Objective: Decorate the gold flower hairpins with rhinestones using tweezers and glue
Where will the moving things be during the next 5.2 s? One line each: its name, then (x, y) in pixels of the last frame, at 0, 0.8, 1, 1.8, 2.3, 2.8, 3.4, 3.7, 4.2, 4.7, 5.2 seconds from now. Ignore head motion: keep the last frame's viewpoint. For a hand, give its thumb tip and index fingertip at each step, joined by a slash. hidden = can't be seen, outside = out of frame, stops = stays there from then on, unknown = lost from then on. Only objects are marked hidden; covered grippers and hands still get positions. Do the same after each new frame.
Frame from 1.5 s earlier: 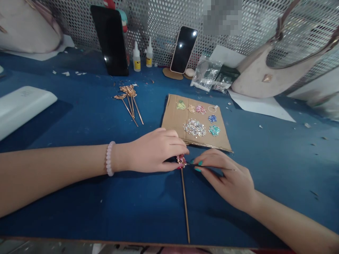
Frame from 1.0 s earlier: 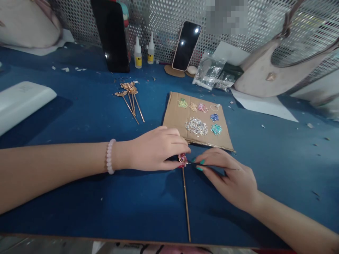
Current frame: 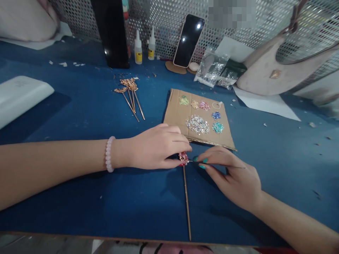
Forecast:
gold hairpin with pink rhinestones: (186, 185) (186, 184) (186, 185) (186, 184) (186, 184) (186, 184) (185, 183) (186, 179) (186, 169) (186, 159) (187, 153)
metal tweezers: (216, 164) (215, 165) (215, 164) (216, 163) (215, 163) (215, 164) (228, 152) (236, 143) (227, 112) (230, 108) (231, 105)
left hand: (185, 162)/(189, 153) (185, 162)/(189, 153) (185, 161)/(189, 153) (184, 161)/(189, 152) (183, 162)/(189, 153) (184, 161)/(189, 152) (183, 160)/(190, 152) (185, 160)/(192, 151) (184, 159)/(192, 152) (186, 154)/(191, 153) (187, 150)/(191, 151)

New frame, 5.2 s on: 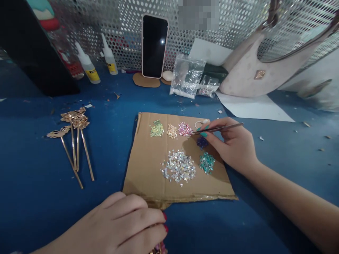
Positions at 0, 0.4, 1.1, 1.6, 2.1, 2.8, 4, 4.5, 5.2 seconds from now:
gold hairpin with pink rhinestones: (158, 249) (159, 248) outside outside outside outside outside stops
metal tweezers: (217, 129) (214, 128) (224, 139) outside (230, 253) outside outside outside outside
pink rhinestone: hidden (191, 133) (192, 143) (184, 229) (180, 231) (179, 237) outside outside outside
left hand: (158, 247)/(169, 233) (158, 253)/(168, 235) (158, 251)/(169, 236) outside/(169, 240) outside/(169, 239) outside/(168, 238) outside/(168, 233) outside/(166, 239) outside/(167, 234)
right hand: (204, 133)/(206, 129) (202, 131)/(203, 129) (209, 143)/(212, 140) (210, 244)/outside (207, 241)/outside (206, 244)/outside outside outside outside

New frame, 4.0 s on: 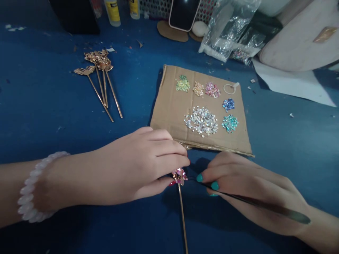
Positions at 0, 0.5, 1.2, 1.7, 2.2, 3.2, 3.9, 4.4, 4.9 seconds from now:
metal tweezers: (246, 200) (252, 204) (251, 214) (253, 210) (250, 213) (249, 214) (220, 205) (206, 200) (234, 221)
right hand: (219, 190)/(211, 199) (220, 189)/(214, 199) (225, 201)/(214, 204) (226, 197)/(213, 200) (220, 195)/(214, 203) (221, 200)/(213, 204) unknown

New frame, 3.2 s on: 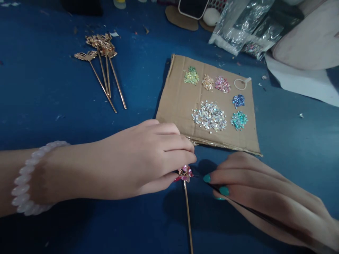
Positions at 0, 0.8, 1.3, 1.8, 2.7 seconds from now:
metal tweezers: (262, 215) (228, 204) (212, 198) (242, 220) (249, 212)

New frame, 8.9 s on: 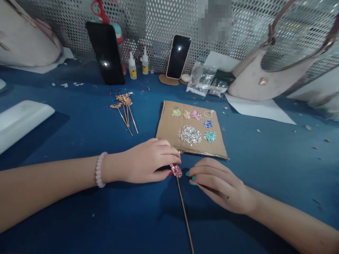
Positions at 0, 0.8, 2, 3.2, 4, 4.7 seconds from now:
metal tweezers: (209, 189) (204, 179) (209, 180) (210, 181) (210, 183) (210, 184)

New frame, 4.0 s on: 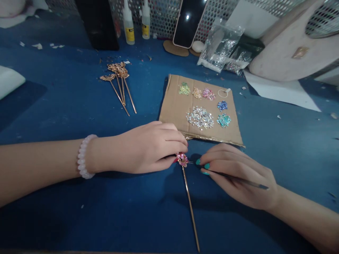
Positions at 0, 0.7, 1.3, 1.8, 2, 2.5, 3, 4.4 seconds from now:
gold hairpin with pink rhinestones: (187, 187) (188, 188) (189, 191) (192, 190) (194, 190) (195, 190) (199, 196) (198, 198)
metal tweezers: (228, 176) (228, 178) (227, 178) (236, 147) (235, 153) (228, 150) (247, 176) (224, 171)
left hand: (179, 158)/(187, 154) (177, 158)/(189, 152) (178, 159)/(191, 153) (177, 161)/(194, 151) (178, 164)/(192, 152) (177, 164)/(190, 154) (173, 206)/(180, 195) (173, 186)/(186, 181)
right hand: (209, 170)/(204, 173) (210, 171)/(208, 174) (209, 172)/(208, 177) (221, 151)/(219, 149) (222, 157)/(219, 161) (228, 154)/(225, 138) (238, 177)/(222, 181) (212, 168)/(208, 173)

